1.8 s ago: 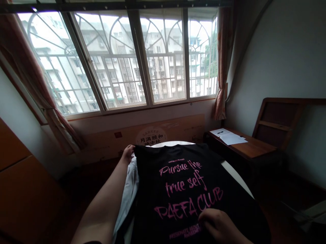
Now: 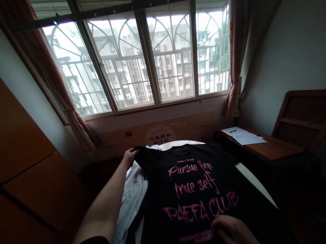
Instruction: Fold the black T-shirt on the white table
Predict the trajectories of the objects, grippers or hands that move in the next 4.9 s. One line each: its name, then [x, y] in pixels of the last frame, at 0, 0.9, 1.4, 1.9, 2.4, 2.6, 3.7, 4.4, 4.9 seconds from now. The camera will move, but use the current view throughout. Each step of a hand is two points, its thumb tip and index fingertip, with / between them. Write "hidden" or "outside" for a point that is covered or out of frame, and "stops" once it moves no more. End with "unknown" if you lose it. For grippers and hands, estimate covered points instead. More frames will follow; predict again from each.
left hand: [141, 149]/[140, 150] [131, 161]/[128, 161] [133, 170]/[136, 167] [135, 165]/[130, 167] [137, 166]/[134, 167] [134, 170]/[132, 167] [151, 158]/[146, 153] [176, 164]/[171, 157] [182, 166]/[175, 160]
right hand: [219, 231]/[211, 231] [221, 234]/[211, 233] [219, 232]/[212, 233] [219, 231]/[212, 232] [219, 232]/[212, 234] [219, 232]/[212, 234] [222, 234]/[212, 233] [216, 226]/[209, 228] [192, 164]/[191, 155]

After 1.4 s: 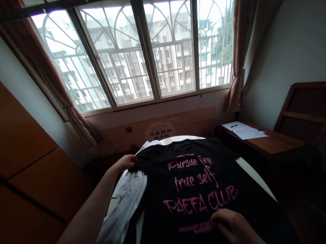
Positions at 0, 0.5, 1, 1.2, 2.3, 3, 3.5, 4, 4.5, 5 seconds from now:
left hand: [133, 165]/[135, 162] [134, 161]/[130, 162] [136, 162]/[134, 162] [134, 165]/[132, 162] [151, 154]/[146, 149] [176, 159]/[171, 153] [182, 161]/[175, 155] [182, 161]/[175, 155] [176, 152]/[170, 148] unknown
right hand: [218, 225]/[210, 225] [217, 224]/[210, 225] [217, 224]/[211, 227] [218, 225]/[211, 226] [220, 226]/[210, 225] [215, 219]/[208, 221] [192, 159]/[191, 150] [194, 148]/[197, 142] [194, 144]/[197, 140] [192, 144]/[194, 140]

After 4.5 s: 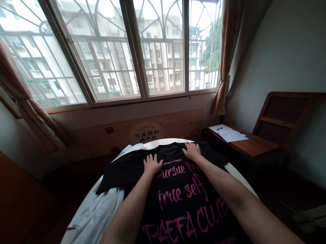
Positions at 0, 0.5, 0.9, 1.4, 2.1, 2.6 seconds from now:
right hand: [183, 151]/[186, 145] [181, 150]/[183, 145] [190, 149]/[191, 144] [218, 150]/[217, 155] [225, 155]/[228, 153] [216, 192]/[209, 174]

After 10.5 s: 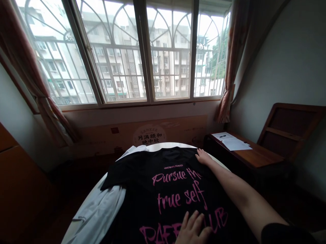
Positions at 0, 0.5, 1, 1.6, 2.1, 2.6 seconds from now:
right hand: [195, 154]/[196, 149] [207, 147]/[207, 141] [224, 177]/[216, 164] [214, 173]/[211, 172] [213, 169]/[212, 169] [202, 168]/[199, 161]

